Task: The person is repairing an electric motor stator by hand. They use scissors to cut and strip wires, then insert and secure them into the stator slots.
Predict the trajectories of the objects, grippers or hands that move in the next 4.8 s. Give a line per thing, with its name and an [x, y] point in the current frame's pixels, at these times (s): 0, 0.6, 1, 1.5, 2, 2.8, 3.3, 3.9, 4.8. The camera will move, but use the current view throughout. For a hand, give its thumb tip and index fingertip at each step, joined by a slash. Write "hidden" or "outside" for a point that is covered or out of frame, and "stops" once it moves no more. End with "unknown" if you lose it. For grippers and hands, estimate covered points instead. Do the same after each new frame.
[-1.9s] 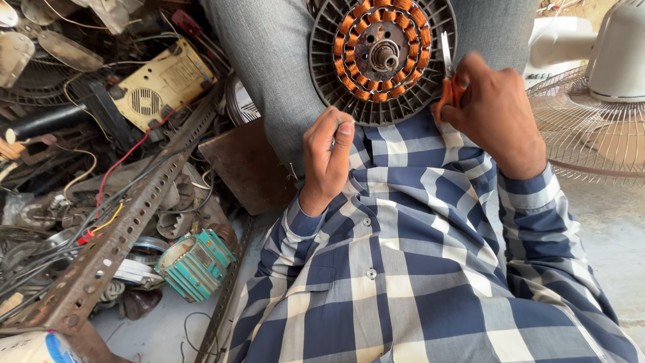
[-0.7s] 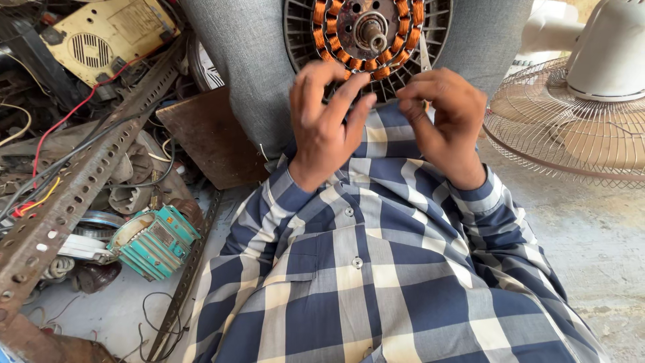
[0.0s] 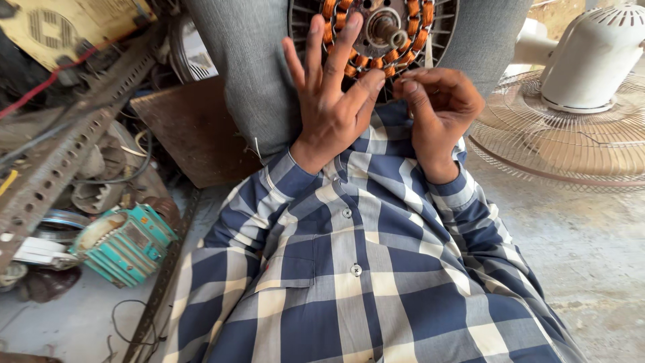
round motor stator with copper coils: [377, 24] [382, 22] [387, 21] stops
left hand: [383, 78]/[381, 74] [379, 79]/[382, 71] [381, 81]/[385, 73] [384, 81]/[382, 76] [381, 79]/[380, 75] [373, 90]/[378, 74] [372, 86]/[376, 70] [380, 87]/[383, 77] [379, 88]/[383, 80]
right hand: [411, 81]/[420, 77] [408, 78]/[416, 77] [407, 82]/[414, 80] [405, 84]/[413, 84] [407, 84]/[413, 84] [395, 83]/[404, 79] [385, 85]/[395, 73] [392, 81]/[397, 83] [387, 84]/[393, 84]

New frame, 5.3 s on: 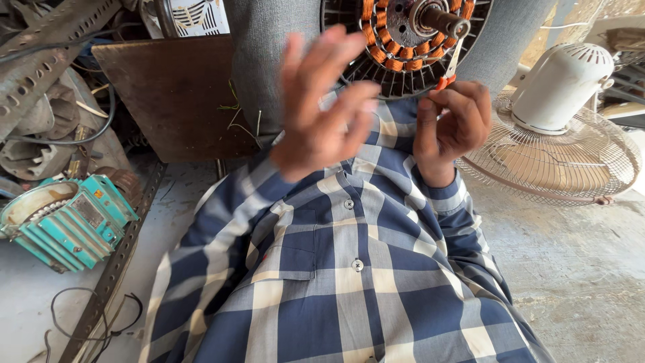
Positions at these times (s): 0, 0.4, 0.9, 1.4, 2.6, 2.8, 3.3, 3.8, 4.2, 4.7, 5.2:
orange-handled scissors: [448, 77] [431, 84] [425, 94] [426, 112] [400, 150] [404, 150] [401, 160] [424, 143] [500, 80] [456, 89] [451, 90]
long white wire sleeve: [256, 133] [242, 118] [246, 116] [326, 115] [330, 114] [330, 113] [324, 118] [271, 144] [318, 110] [297, 112] [297, 112]
short white sleeve piece: hidden hidden hidden hidden hidden hidden [404, 110] [385, 119] [355, 115] [386, 83] [443, 66]
left hand: [368, 99]/[370, 91] [246, 130]/[229, 123] [252, 118]/[249, 115] [364, 103]/[363, 109] [387, 109]/[387, 108] [385, 110]/[381, 108] [390, 123]/[392, 96] [388, 121]/[377, 119] [356, 125]/[351, 106] [400, 80]/[388, 48] [443, 67]/[437, 48]
right hand: [424, 95]/[433, 98] [422, 113]/[436, 106] [421, 102]/[449, 72] [426, 97]/[432, 84] [381, 171]/[382, 140] [385, 173]/[384, 143] [386, 182]/[378, 166] [401, 171]/[408, 160] [478, 96]/[503, 85] [448, 112]/[455, 97] [447, 68]/[449, 64]

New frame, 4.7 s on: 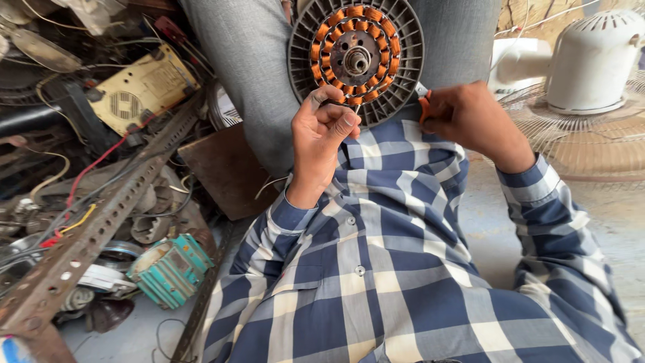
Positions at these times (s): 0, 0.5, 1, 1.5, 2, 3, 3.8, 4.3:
short white sleeve piece: [348, 120] [391, 92] [412, 47] [408, 51] [402, 62] [397, 66] hidden hidden
left hand: [354, 116]/[342, 95] [388, 94]/[375, 83] [379, 64]/[374, 65] [375, 75]/[369, 75] [375, 70]/[378, 69] [377, 81]/[376, 78] [377, 79]/[377, 83] [376, 78]/[374, 85]
right hand: [426, 123]/[428, 109] [399, 92]/[400, 88] [413, 46]/[416, 43] [414, 52]/[418, 47] [403, 60]/[407, 58] [393, 68]/[397, 61] [385, 71]/[393, 67] [411, 58]/[413, 57]

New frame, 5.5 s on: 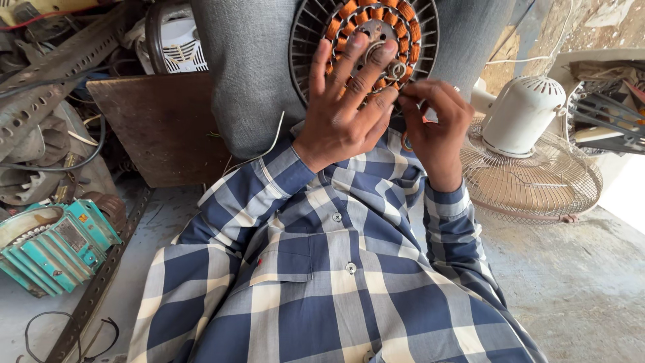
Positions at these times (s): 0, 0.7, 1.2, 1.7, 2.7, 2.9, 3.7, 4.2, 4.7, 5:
round motor stator with copper coils: [369, 48] [374, 48] [371, 43] [372, 45] [372, 41] [375, 42] [373, 43] [376, 44] [385, 31] [361, 36]
left hand: [385, 103]/[390, 88] [385, 87]/[384, 78] [385, 84]/[385, 75] [396, 86]/[396, 74] [391, 75]/[392, 72] [390, 73]/[388, 70] [393, 69]/[391, 65] [394, 72]/[397, 65] [390, 87]/[393, 89] [377, 81]/[362, 79]
right hand: [405, 95]/[409, 89] [404, 81]/[421, 71] [388, 88]/[417, 73] [391, 86]/[399, 83] [394, 88]/[403, 84] [397, 91]/[408, 89] [393, 95]/[402, 96] [389, 103]/[401, 97] [413, 95]/[417, 75] [400, 90]/[406, 75]

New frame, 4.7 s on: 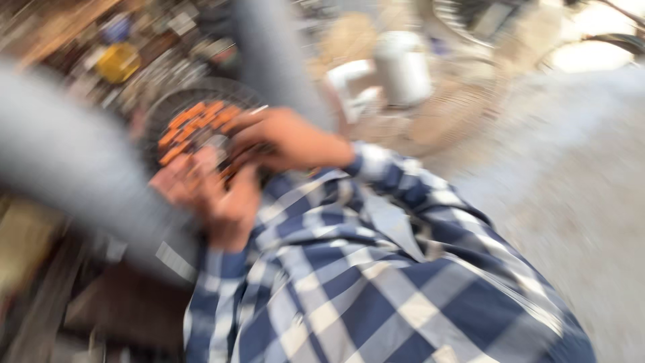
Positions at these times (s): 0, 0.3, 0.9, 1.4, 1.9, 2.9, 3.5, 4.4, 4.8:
round motor stator with copper coils: [205, 139] [196, 152] [202, 149] [199, 151] [201, 151] stops
left hand: [244, 164]/[247, 163] [234, 167]/[226, 171] [235, 161]/[231, 155] [234, 166]/[231, 157] [239, 165]/[235, 158] stops
right hand: [249, 165]/[237, 153] [238, 169]/[233, 158] [256, 161]/[246, 154] [245, 162]/[234, 158] [259, 152]/[262, 150] [248, 157]/[256, 159] [262, 162]/[262, 151] [257, 152]/[264, 156] [253, 156]/[260, 158]

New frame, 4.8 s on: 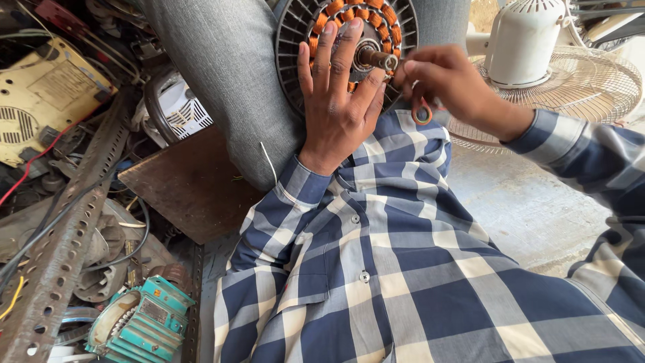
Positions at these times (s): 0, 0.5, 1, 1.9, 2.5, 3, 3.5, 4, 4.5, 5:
round motor stator with copper coils: [351, 46] [353, 48] [350, 47] [354, 46] [355, 48] [363, 47] [352, 50] [357, 49] [332, 60] [332, 60]
short white sleeve piece: hidden [396, 79] [397, 81] [400, 78] [389, 76] [394, 75] [382, 75] hidden hidden hidden
left hand: [385, 78]/[385, 69] [386, 79]/[385, 71] [382, 78]/[385, 66] [385, 82]/[384, 69] [388, 84]/[386, 70] [381, 91]/[373, 77] [382, 94]/[378, 84] [382, 91]/[376, 81] [301, 149]/[282, 128] [211, 183]/[200, 188]
right hand: [404, 76]/[403, 82] [405, 85]/[406, 76] [409, 87]/[410, 67] [414, 76]/[408, 80] [400, 86]/[410, 80] [407, 93]/[414, 86] [429, 77]/[428, 76] [407, 87]/[409, 79] [436, 62]/[442, 48] [423, 113]/[428, 109]

